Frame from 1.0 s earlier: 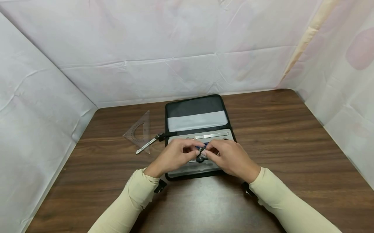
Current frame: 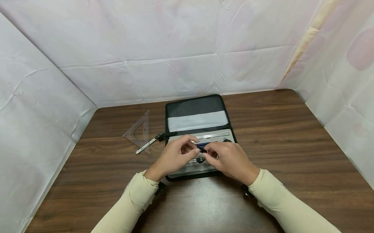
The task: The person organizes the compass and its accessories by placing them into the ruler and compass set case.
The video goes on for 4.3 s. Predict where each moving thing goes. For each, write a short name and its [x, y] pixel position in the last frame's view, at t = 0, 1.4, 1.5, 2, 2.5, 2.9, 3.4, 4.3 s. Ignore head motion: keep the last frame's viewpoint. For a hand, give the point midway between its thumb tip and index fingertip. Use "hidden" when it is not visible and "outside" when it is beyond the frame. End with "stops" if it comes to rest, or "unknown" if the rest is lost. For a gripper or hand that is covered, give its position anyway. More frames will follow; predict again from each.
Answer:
small black compass accessory: [202, 150] [191, 153] stops
left hand: [199, 148] [188, 153] [188, 153] [189, 154] [190, 161] [189, 159] [188, 157] [166, 141]

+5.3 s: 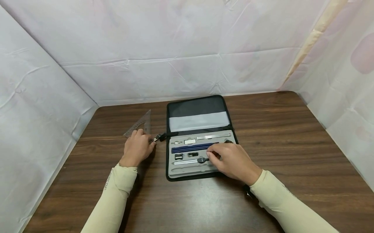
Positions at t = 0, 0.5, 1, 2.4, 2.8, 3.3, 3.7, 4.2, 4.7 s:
silver compass with black head: [155, 140] [155, 141] [154, 146] [171, 138] [193, 154] [192, 159] [194, 158] [194, 157] [192, 163]
left hand: [151, 142] [149, 145] [148, 153] [168, 145] [189, 157] [192, 160] [189, 161] [186, 161] [179, 168]
right hand: [207, 156] [207, 156] [207, 157] [206, 155] [203, 148] [204, 157] [206, 155] [206, 158] [204, 163]

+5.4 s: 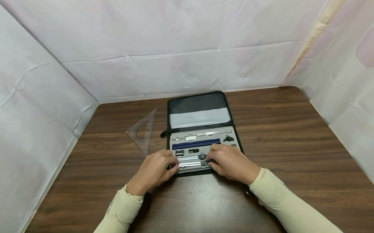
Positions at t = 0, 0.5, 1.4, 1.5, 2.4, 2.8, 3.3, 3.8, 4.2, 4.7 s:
left hand: [177, 168] [176, 168] [179, 169] [181, 168] [155, 147] [144, 146] [146, 144] [140, 147] [138, 148] [137, 145]

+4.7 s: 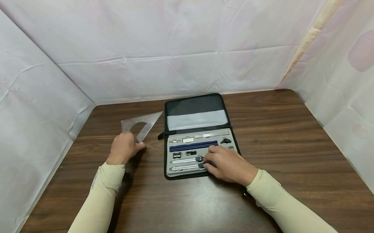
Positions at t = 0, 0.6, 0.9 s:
clear plastic triangle ruler: [140, 127] [167, 124] [188, 126]
left hand: [134, 147] [160, 144] [171, 150]
right hand: [204, 167] [209, 151] [221, 130]

